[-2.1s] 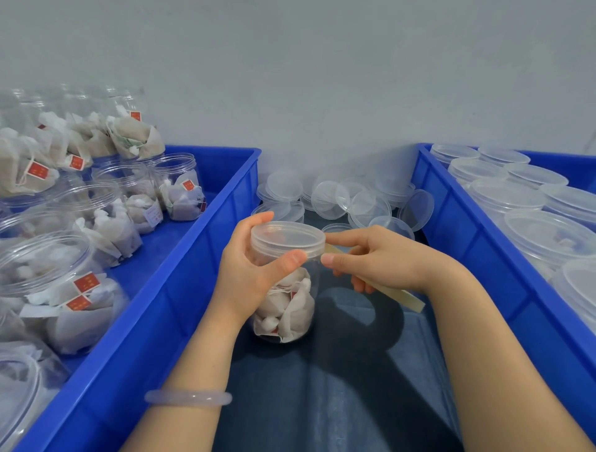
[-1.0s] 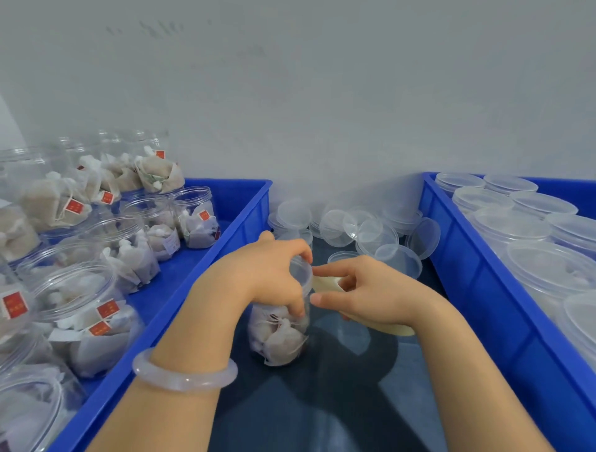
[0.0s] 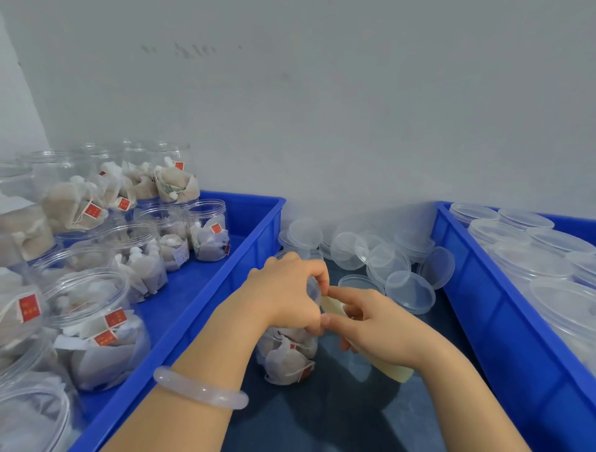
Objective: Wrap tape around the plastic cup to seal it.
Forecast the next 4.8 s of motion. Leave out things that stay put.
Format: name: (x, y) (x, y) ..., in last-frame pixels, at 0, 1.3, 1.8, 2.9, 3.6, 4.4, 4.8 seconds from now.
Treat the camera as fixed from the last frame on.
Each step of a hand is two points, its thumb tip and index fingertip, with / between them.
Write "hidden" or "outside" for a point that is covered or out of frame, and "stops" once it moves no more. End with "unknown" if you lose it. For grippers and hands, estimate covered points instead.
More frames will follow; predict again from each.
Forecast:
clear plastic cup of tea bags: (288, 336) (309, 330) (315, 324) (310, 316) (298, 305) (299, 311) (298, 311)
roll of yellowish clear tape: (374, 359) (436, 365) hidden hidden (381, 333) (394, 355) (394, 355)
left hand: (327, 324)/(329, 295) (326, 299)/(337, 292) (330, 306)/(335, 289) (331, 292)/(333, 283) (271, 231)/(284, 237) (268, 258)/(295, 267) (267, 260)/(295, 269)
right hand: (318, 316)/(302, 295) (348, 307)/(328, 305) (348, 317)/(329, 317) (352, 313)/(340, 318) (325, 331)/(337, 291) (324, 305)/(322, 288) (324, 298)/(324, 283)

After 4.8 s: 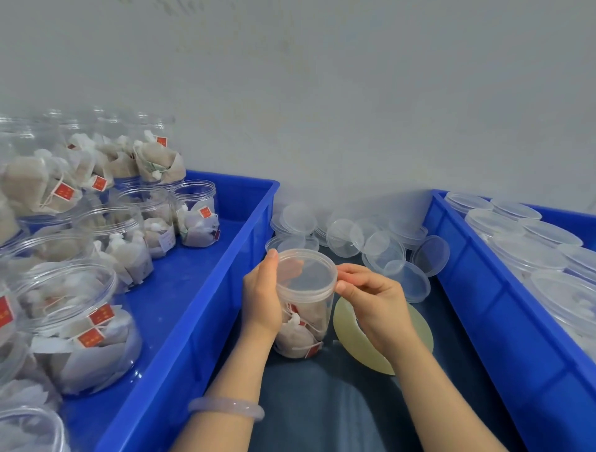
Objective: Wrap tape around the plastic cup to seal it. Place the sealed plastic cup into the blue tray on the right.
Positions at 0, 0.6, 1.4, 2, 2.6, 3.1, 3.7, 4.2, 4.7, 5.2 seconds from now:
clear plastic cup of tea bags: (304, 304) (333, 301) (336, 319) (366, 310) outside hidden outside outside hidden hidden
clear plastic cup of tea bags: (197, 213) (197, 213) (197, 213) (197, 213) (197, 213) (197, 213) (197, 213) (197, 213) (197, 213) (193, 190)
left hand: (267, 250)/(298, 259) (345, 224)/(350, 235) (320, 212)/(329, 241) (353, 227)/(368, 233) outside outside outside outside (318, 215)/(323, 208) (195, 212)/(201, 207)
right hand: (333, 292)/(332, 276) (373, 233)/(356, 248) (370, 225)/(345, 246) (381, 225)/(365, 226) unknown

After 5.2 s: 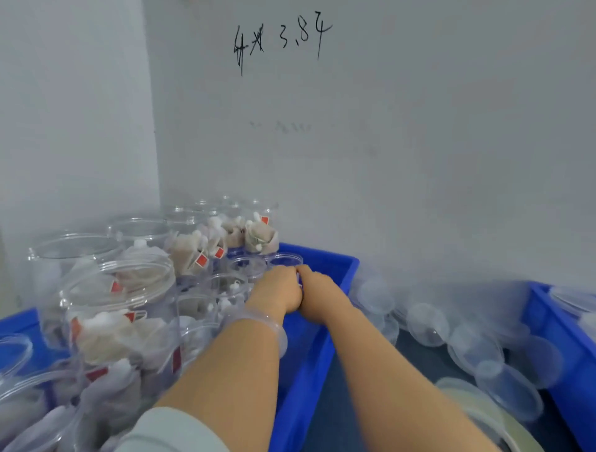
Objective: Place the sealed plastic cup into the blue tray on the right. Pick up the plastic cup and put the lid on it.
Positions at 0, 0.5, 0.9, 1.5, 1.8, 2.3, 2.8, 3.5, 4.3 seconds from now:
clear plastic cup of tea bags: (285, 264) (287, 267) (289, 262) (430, 375) (405, 403) (405, 411) (401, 421) (405, 431) (410, 428)
round translucent plastic lid: (458, 388) (458, 388) (458, 388) (458, 388) (458, 388) (445, 347) (403, 365) (404, 373) (407, 373)
left hand: (293, 288)/(297, 283) (291, 294)/(290, 272) (288, 270)/(292, 276) (423, 297)/(415, 302) (428, 392)/(410, 403) (387, 364)/(384, 338) (367, 360)/(387, 357) (367, 355)/(398, 371) (368, 347)/(411, 362)
right hand: (298, 298)/(297, 269) (288, 304)/(289, 266) (302, 276)/(296, 266) (420, 315)/(424, 295) (432, 409)/(427, 365) (428, 369)/(428, 317) (395, 397)/(379, 340) (382, 399)/(392, 343) (381, 400)/(388, 350)

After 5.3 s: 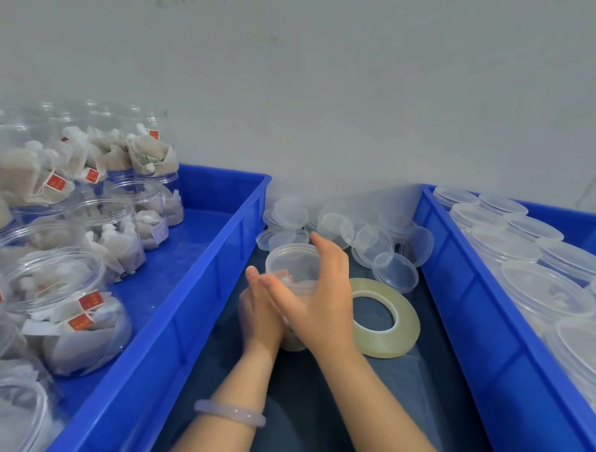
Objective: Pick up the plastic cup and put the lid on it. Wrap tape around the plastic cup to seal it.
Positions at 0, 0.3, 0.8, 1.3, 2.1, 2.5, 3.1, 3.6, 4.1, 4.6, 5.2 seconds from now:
roll of yellowish clear tape: (375, 317) (374, 318) (366, 303) (364, 306) (360, 310) (357, 300) (339, 283) (342, 262) (341, 261) (349, 280) (346, 279)
clear plastic cup of tea bags: (292, 303) (302, 303) (288, 284) (288, 284) (288, 284) (288, 284) (288, 284) (290, 287) (292, 290) stops
left hand: (248, 266)/(292, 280) (302, 283)/(281, 255) (357, 325)/(348, 285) (333, 322)/(339, 314) (317, 308)/(321, 316) (318, 307)/(318, 313) (315, 273)/(298, 244) (312, 279)/(267, 238) (305, 283)/(266, 238) (317, 290)/(272, 242) (326, 295)/(274, 241)
right hand: (258, 277)/(307, 230) (324, 339)/(347, 304) (364, 320)/(358, 299) (348, 329)/(341, 306) (322, 329)/(319, 291) (322, 307)/(306, 295) (323, 290)/(319, 300) (312, 277)/(311, 284) (304, 280)/(312, 288) (311, 282)/(321, 294) (306, 286)/(307, 290)

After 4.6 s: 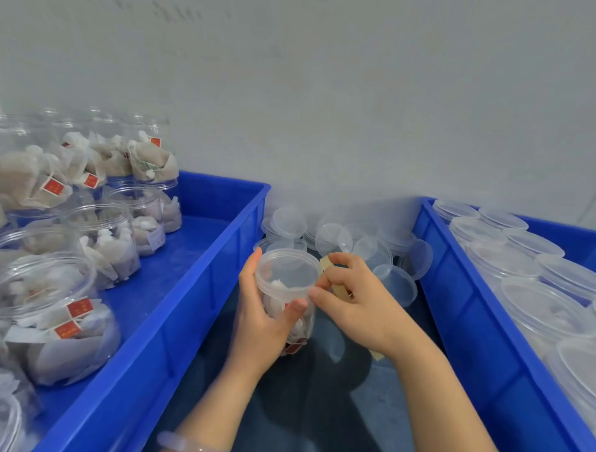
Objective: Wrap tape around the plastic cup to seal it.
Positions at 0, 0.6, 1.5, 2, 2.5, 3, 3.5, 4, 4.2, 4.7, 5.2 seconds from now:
roll of yellowish clear tape: (343, 291) (338, 289) (347, 289) (346, 293) (345, 290) (345, 279) (381, 344) (364, 300) (383, 342) (378, 345) (388, 342)
clear plastic cup of tea bags: (289, 301) (289, 300) (291, 300) (285, 303) (291, 309) (297, 316) (291, 328) (293, 341) (292, 347) (291, 333) (289, 337)
round translucent plastic lid: (289, 272) (288, 269) (292, 267) (278, 260) (290, 266) (290, 269) (288, 278) (295, 285) (297, 291) (290, 283) (290, 286)
left hand: (309, 301)/(266, 249) (319, 306)/(268, 249) (319, 312)/(274, 255) (297, 300)/(261, 249) (305, 305)/(270, 249) (313, 312)/(276, 259) (305, 302)/(277, 264) (310, 307)/(285, 274) (307, 307)/(286, 275) (328, 317)/(283, 256) (316, 322)/(285, 265)
right hand: (305, 292)/(314, 305) (299, 296)/(300, 300) (311, 288)/(327, 292) (318, 289)/(322, 300) (309, 288)/(316, 293) (299, 283)/(325, 273) (305, 296)/(318, 280) (318, 300)/(321, 278) (325, 318)/(310, 274) (312, 320)/(306, 276) (317, 307)/(318, 292)

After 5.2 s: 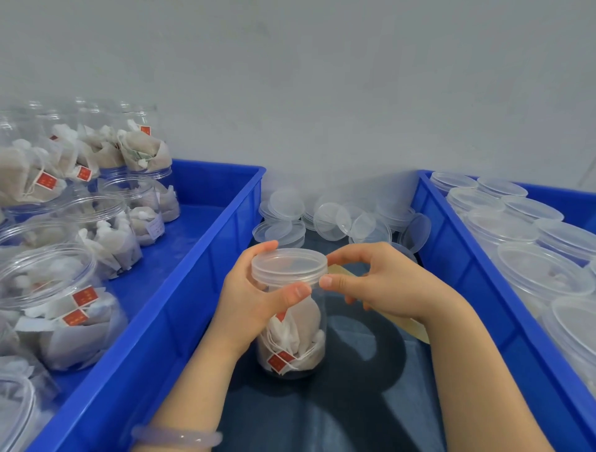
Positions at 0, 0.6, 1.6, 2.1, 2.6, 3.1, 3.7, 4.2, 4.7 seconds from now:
roll of yellowish clear tape: (386, 312) (368, 319) (371, 316) (369, 311) (366, 326) (360, 327) (366, 321) (371, 320) (371, 325)
clear plastic cup of tea bags: (291, 314) (295, 302) (285, 313) (276, 316) (283, 331) (285, 310) (285, 316) (279, 309) (281, 312)
round translucent plastic lid: (290, 266) (291, 265) (286, 267) (275, 267) (285, 278) (282, 264) (287, 271) (279, 264) (287, 270)
left hand: (315, 298)/(283, 245) (331, 301)/(272, 231) (307, 298)/(275, 234) (295, 292)/(272, 239) (298, 306)/(288, 249) (312, 298)/(271, 233) (313, 316)/(284, 244) (294, 289)/(268, 241) (303, 309)/(279, 242)
right hand: (315, 282)/(316, 269) (300, 304)/(295, 257) (302, 288)/(298, 257) (304, 293)/(300, 260) (299, 305)/(292, 272) (296, 306)/(280, 266) (305, 300)/(301, 261) (305, 297)/(297, 256) (301, 304)/(300, 268)

